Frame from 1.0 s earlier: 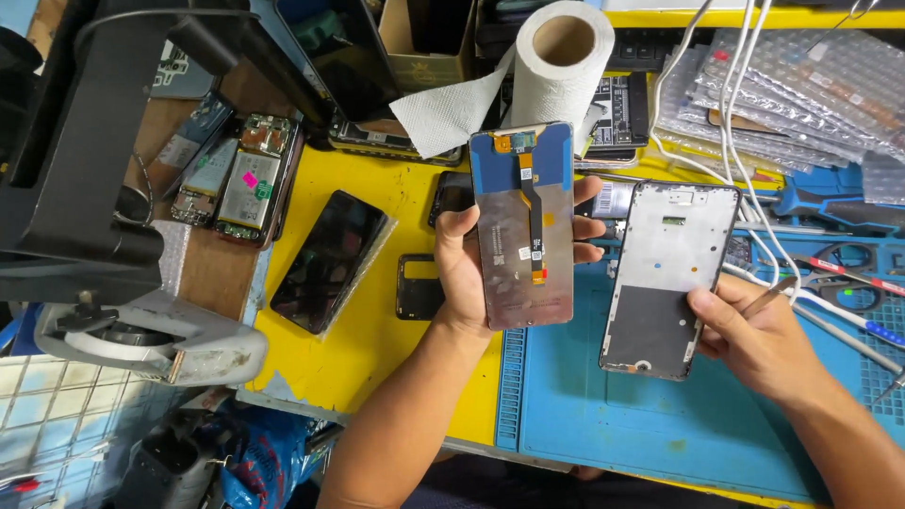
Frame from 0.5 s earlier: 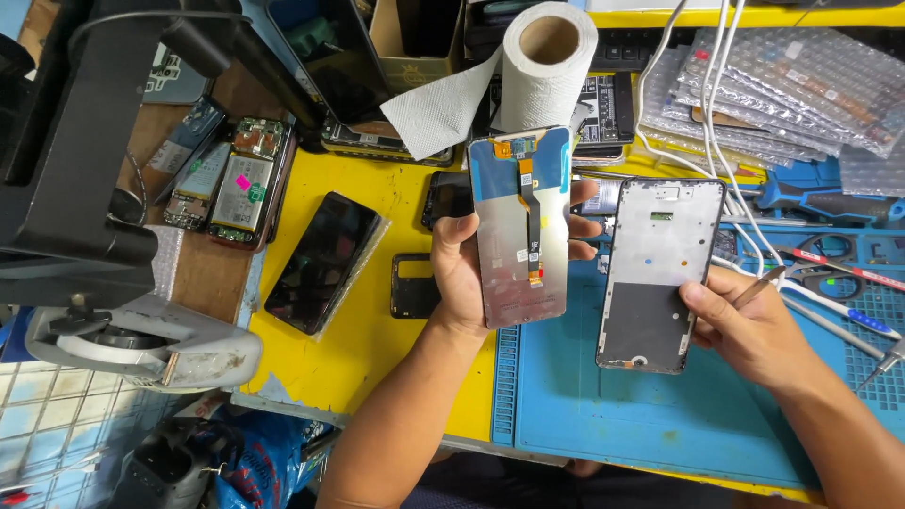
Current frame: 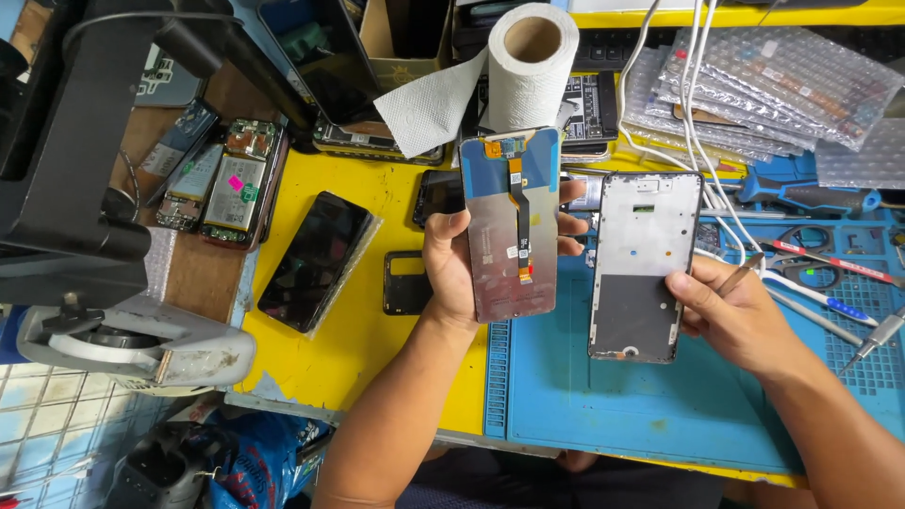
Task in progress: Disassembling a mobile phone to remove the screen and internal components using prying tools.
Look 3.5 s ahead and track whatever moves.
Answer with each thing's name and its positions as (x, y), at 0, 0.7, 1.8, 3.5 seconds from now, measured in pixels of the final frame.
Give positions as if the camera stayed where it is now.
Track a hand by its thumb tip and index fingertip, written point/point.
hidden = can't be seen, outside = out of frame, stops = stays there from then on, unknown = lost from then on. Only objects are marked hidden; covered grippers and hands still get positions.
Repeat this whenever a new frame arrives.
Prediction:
phone screen panel with blue top and flex cable: (512, 225) (477, 210) (827, 88) hidden
silver and black phone midframe: (643, 266) (643, 271) (622, 340) (626, 318)
thin metal prying tool: (738, 276) (733, 283) (673, 311) (699, 306)
left hand: (467, 213)/(558, 179) (432, 184)/(505, 171) (794, 87)/(760, 17) (670, 376)/(671, 364)
right hand: (677, 278)/(654, 292) (675, 283)/(661, 300) (645, 331)/(685, 356) (661, 320)/(686, 344)

